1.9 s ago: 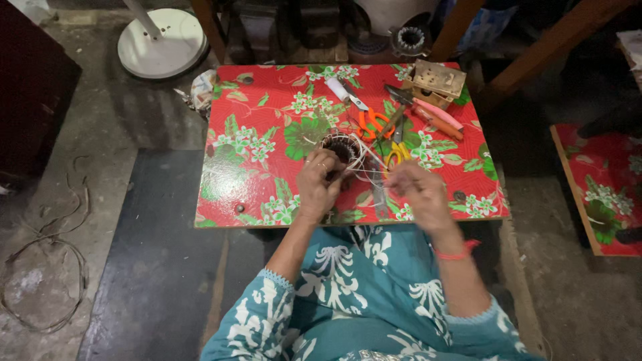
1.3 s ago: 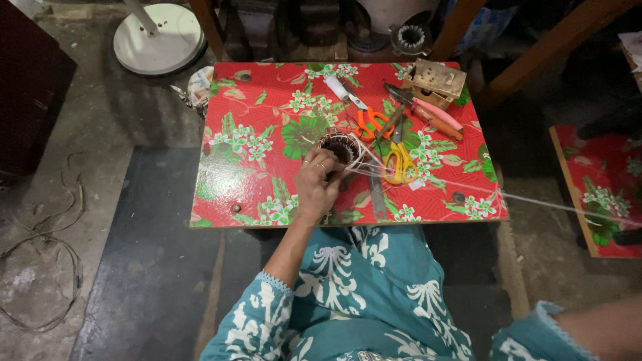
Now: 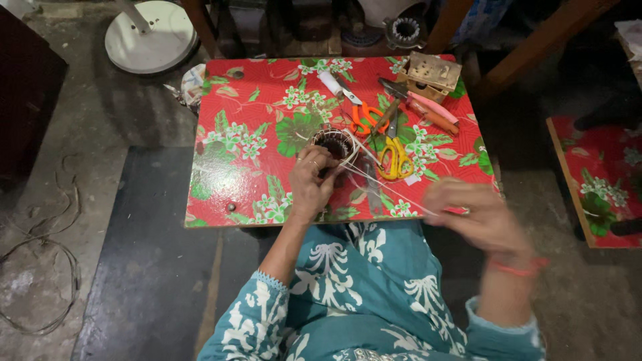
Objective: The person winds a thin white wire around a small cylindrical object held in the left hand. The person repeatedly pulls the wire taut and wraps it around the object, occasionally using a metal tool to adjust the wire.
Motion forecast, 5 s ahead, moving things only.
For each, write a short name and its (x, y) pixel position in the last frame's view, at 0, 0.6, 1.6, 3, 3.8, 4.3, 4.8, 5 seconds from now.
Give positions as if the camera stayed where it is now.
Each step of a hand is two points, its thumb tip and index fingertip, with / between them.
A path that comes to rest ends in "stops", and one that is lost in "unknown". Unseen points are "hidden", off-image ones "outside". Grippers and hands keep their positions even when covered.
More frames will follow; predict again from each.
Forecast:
thin white binding thread: (386, 188) (368, 175) (368, 182) (354, 162) (353, 169) (354, 178) (351, 163) (351, 164)
left hand: (338, 170)/(332, 165) (343, 170)/(332, 167) (340, 171)/(334, 166) (338, 172)/(346, 158) (341, 177)/(342, 160) stops
right hand: (435, 225)/(437, 219) (384, 199)/(392, 178) (379, 182)/(374, 185) (356, 177)/(351, 169) (354, 174)/(355, 171) (361, 189)/(357, 179) (362, 165)/(356, 174) (357, 169)/(352, 178)

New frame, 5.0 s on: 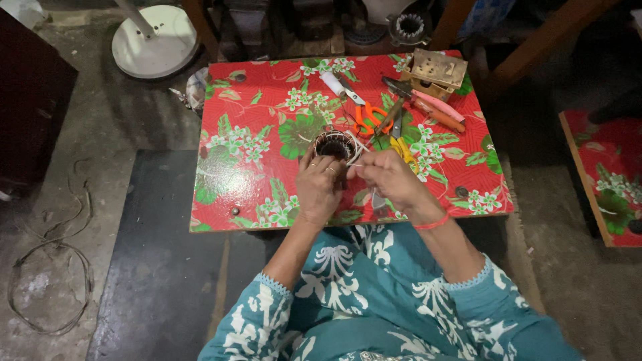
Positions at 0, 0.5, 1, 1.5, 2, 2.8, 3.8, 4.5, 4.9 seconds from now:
thin white binding thread: (353, 165) (350, 191) (357, 174) (352, 191) (357, 179) (357, 180) (353, 197) (384, 204) (356, 179)
left hand: (341, 172)/(344, 166) (330, 181)/(338, 177) (332, 182)/(337, 175) (332, 181)/(337, 175) (334, 182)/(338, 177) (334, 185)/(346, 168) (341, 176)/(342, 177) stops
right hand: (359, 171)/(355, 180) (359, 210)/(355, 208) (368, 180)/(361, 188) (363, 208)/(360, 212) (369, 184)/(361, 192) (367, 187)/(359, 195) (351, 241)/(355, 218) (429, 233)/(438, 232) (364, 173)/(355, 156)

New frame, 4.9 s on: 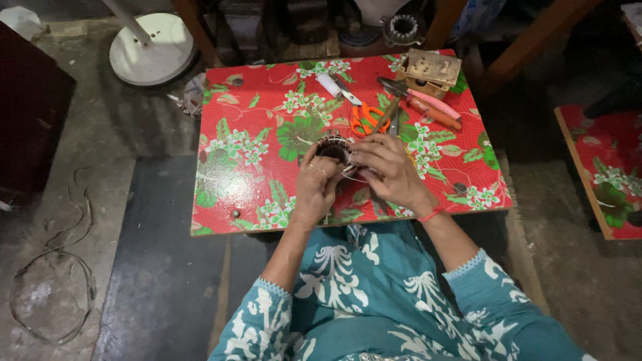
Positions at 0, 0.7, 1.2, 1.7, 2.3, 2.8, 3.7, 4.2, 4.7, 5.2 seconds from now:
thin white binding thread: (353, 178) (350, 176) (347, 173) (348, 173) (377, 184) (372, 187) (363, 180) stops
right hand: (360, 173)/(351, 156) (360, 169)/(349, 157) (355, 171)/(348, 154) (361, 173)/(351, 156) (413, 242)/(426, 233) (432, 155)/(434, 140) (380, 194)/(383, 194) (365, 200)/(356, 190) (342, 209)/(353, 176) (338, 209)/(351, 170)

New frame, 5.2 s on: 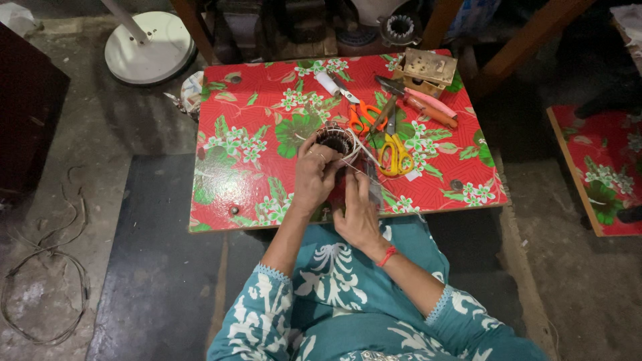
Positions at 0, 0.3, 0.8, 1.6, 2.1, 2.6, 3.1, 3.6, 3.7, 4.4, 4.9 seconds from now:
right hand: (338, 203)/(351, 165) (339, 205)/(348, 167) (340, 199)/(347, 167) (360, 203)/(357, 197) (372, 190)/(368, 185) (378, 186)/(377, 184) stops

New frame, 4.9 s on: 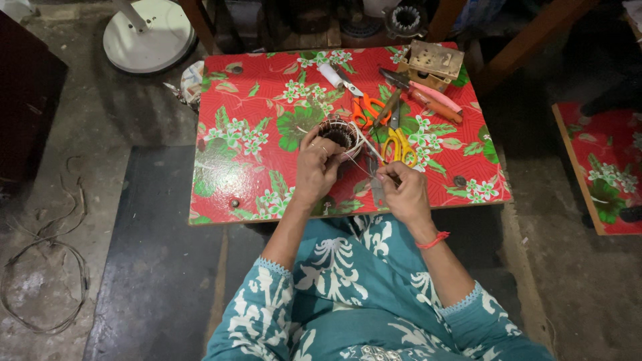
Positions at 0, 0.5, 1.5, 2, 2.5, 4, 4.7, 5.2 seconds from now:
right hand: (382, 175)/(381, 174) (382, 176)/(380, 174) (380, 174)/(379, 173) (377, 173)/(377, 171) (370, 169)/(370, 167) (338, 139)/(345, 150) (329, 137)/(330, 146) (344, 118)/(342, 114)

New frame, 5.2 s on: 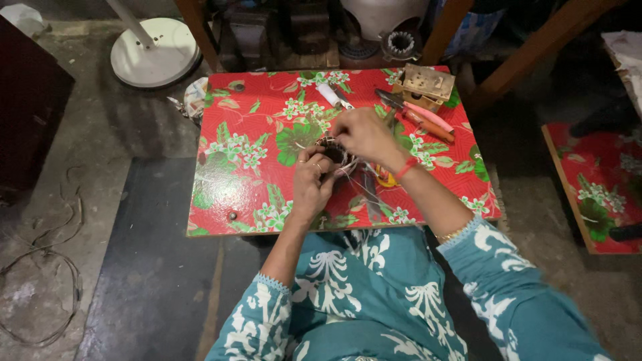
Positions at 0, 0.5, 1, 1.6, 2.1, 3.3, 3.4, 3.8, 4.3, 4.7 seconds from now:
thin white binding thread: (361, 186) (441, 143) (362, 176) (354, 184) (366, 182) (420, 184) (451, 165) (475, 180) (369, 180) (369, 178)
right hand: (340, 135)/(338, 132) (562, 104)/(584, 98) (377, 165)/(380, 160) (366, 186)/(364, 182) (382, 194)/(379, 177) (497, 175)/(491, 175) (554, 168)/(547, 168) (636, 138)/(626, 131) (397, 168)/(400, 153) (396, 174)/(393, 182)

